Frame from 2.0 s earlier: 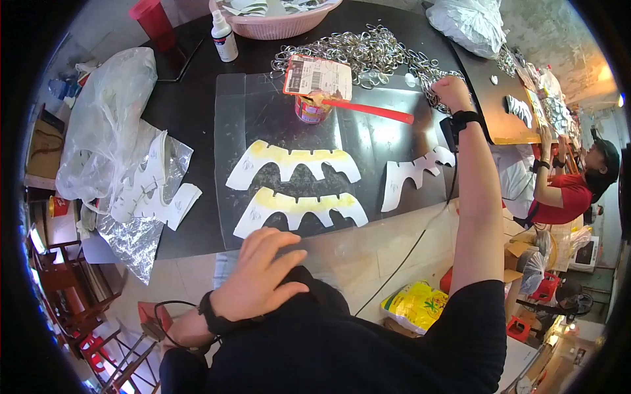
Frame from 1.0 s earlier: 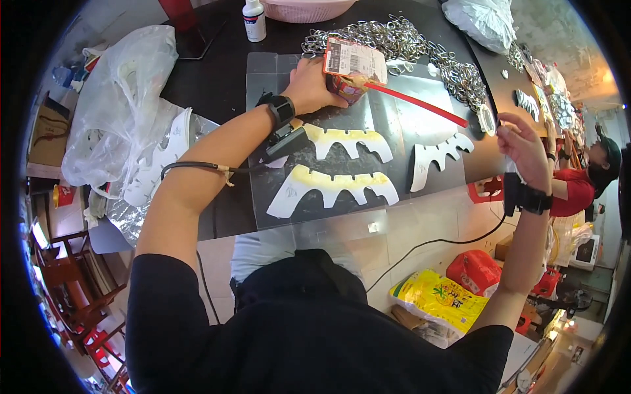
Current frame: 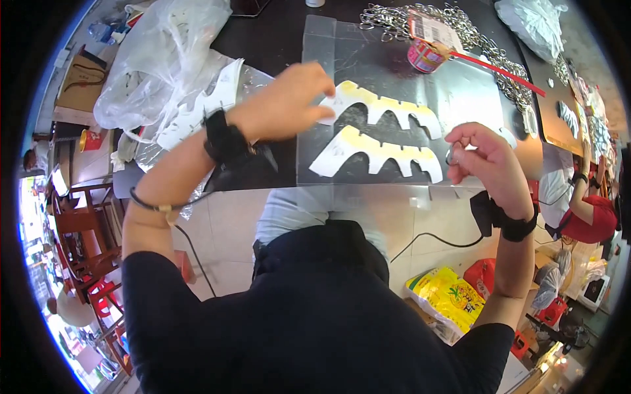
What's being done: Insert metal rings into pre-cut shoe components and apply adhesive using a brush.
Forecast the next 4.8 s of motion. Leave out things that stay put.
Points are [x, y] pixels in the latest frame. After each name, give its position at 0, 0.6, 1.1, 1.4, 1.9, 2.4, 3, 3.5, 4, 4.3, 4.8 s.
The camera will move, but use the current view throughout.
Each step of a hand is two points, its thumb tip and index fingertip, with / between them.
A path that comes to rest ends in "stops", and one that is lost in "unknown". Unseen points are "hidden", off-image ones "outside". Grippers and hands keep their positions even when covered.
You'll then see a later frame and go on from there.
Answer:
oval metal ring: [451, 156] [377, 97] [365, 88] [365, 91] [368, 94] [367, 94] [372, 92] [360, 88] stops
left hand: [325, 114]/[328, 95] [355, 138]/[352, 116] [354, 144]/[352, 120] [354, 143]/[354, 119] [356, 143]/[360, 106] [359, 153]/[364, 101] [367, 155]/[366, 96] [355, 149]/[357, 94] [362, 150]/[363, 95] [356, 146]/[357, 96] [358, 152]/[359, 102]
right hand: [457, 149]/[449, 140] [378, 87]/[377, 88] [365, 81]/[369, 82] [365, 85]/[369, 86] [370, 88]/[374, 86] [370, 86]/[373, 85] [371, 88]/[375, 86] [367, 85]/[365, 84] [375, 88]/[371, 82] [379, 100]/[378, 97] [517, 95]/[514, 92]

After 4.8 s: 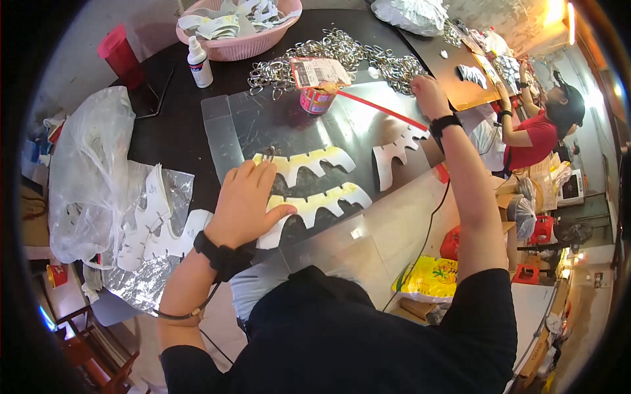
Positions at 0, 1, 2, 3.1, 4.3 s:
oval metal ring: hidden hidden [340, 176] [292, 178] [296, 153]
left hand: [291, 212]/[274, 168] [284, 204]/[274, 166] [277, 179]/[264, 143] [276, 189]/[281, 177] [315, 216]/[302, 190]
right hand: [416, 86]/[412, 85] [406, 78]/[407, 73] [344, 174]/[342, 169] [301, 170]/[294, 166] [294, 145]/[294, 142]

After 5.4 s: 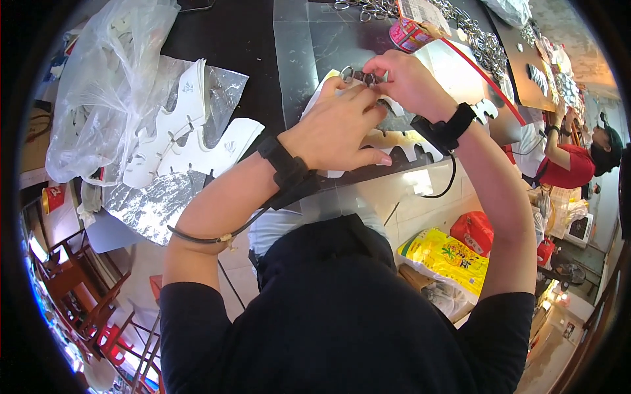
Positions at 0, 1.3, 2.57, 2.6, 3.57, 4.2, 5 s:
left hand: [385, 160]/[381, 114] [384, 164]/[391, 106] [381, 139]/[362, 100] [382, 140]/[362, 100] [382, 205]/[390, 171] [399, 220]/[407, 192] [400, 211]/[415, 182]
right hand: [375, 89]/[369, 73] [369, 88]/[376, 80] [359, 78]/[361, 70] [361, 79]/[363, 70] [374, 70]/[368, 64] [481, 106]/[478, 101] [492, 51]/[494, 50]

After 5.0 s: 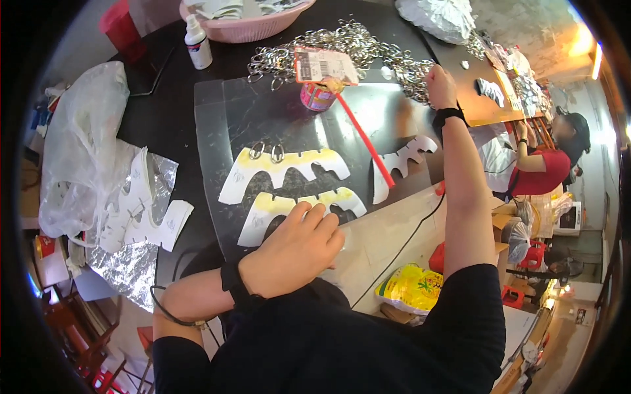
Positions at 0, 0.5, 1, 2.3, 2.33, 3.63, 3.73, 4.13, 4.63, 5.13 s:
white notched shoe piece with glued edge: [284, 163] [284, 163] [284, 163] [285, 163] [285, 163] [286, 144] stops
white notched shoe piece with glued edge: [299, 202] [299, 202] [299, 202] [299, 202] [299, 202] [287, 221] [286, 221] stops
oval metal ring: hidden [395, 159] [337, 158] [346, 162] [346, 162] [303, 191] [289, 196] [279, 192] stops
left hand: [325, 267]/[333, 239] [318, 243]/[319, 215] [314, 238]/[317, 202] [248, 174]/[242, 146] [249, 173]/[244, 145] [290, 257]/[286, 240] [289, 255]/[285, 237] [290, 259]/[286, 237] [293, 261]/[284, 239] [292, 255]/[283, 223]
right hand: [428, 77]/[430, 75] [397, 151]/[394, 151] [337, 149]/[334, 151] [349, 155]/[350, 154] [347, 156]/[348, 155] [305, 182]/[306, 179] [289, 188]/[292, 183] [279, 183]/[283, 180] stops

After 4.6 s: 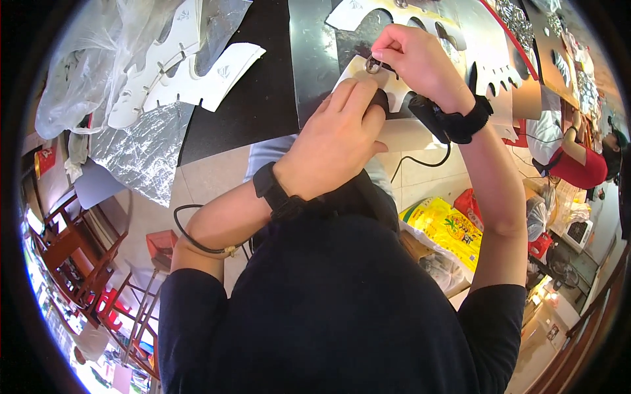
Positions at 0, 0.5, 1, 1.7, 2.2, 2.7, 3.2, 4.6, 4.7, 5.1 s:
left hand: [377, 148]/[377, 116] [379, 140]/[383, 96] [385, 143]/[386, 86] [385, 144]/[389, 80] [387, 141]/[387, 76] [384, 142]/[381, 76] [386, 150]/[388, 87] [376, 165]/[385, 117] [375, 168]/[385, 120] [374, 174]/[381, 124]
right hand: [378, 52]/[380, 50] [377, 53]/[378, 52] [376, 52]/[379, 51] [378, 53]/[381, 49] [379, 56]/[382, 53] [382, 61]/[378, 54] [385, 57]/[380, 54] [488, 59]/[484, 57] [509, 40]/[507, 39] [497, 19]/[500, 18]

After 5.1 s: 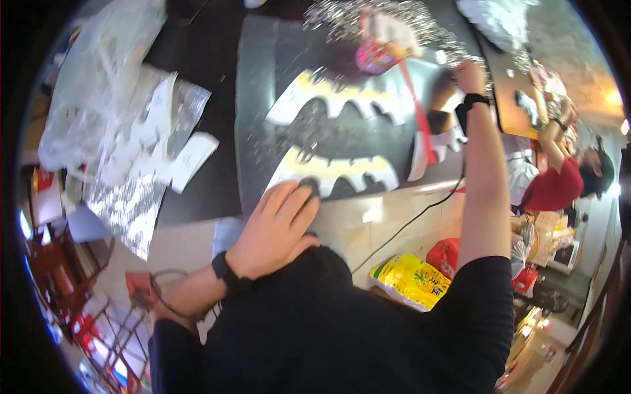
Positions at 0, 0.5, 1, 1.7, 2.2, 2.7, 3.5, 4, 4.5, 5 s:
oval metal ring: hidden [417, 139] [337, 150] [334, 149] [333, 149] [332, 149] [334, 147] [327, 149] stops
left hand: [313, 244]/[316, 202] [327, 240]/[328, 199] [345, 233]/[347, 196] [342, 233]/[344, 197] [344, 226]/[342, 186] [345, 226]/[339, 177] [350, 222]/[341, 171] [345, 221]/[337, 172] [340, 217]/[335, 168] [344, 218]/[336, 167]
right hand: [455, 71]/[458, 69] [425, 130]/[416, 127] [341, 141]/[336, 138] [336, 138]/[334, 136] unknown

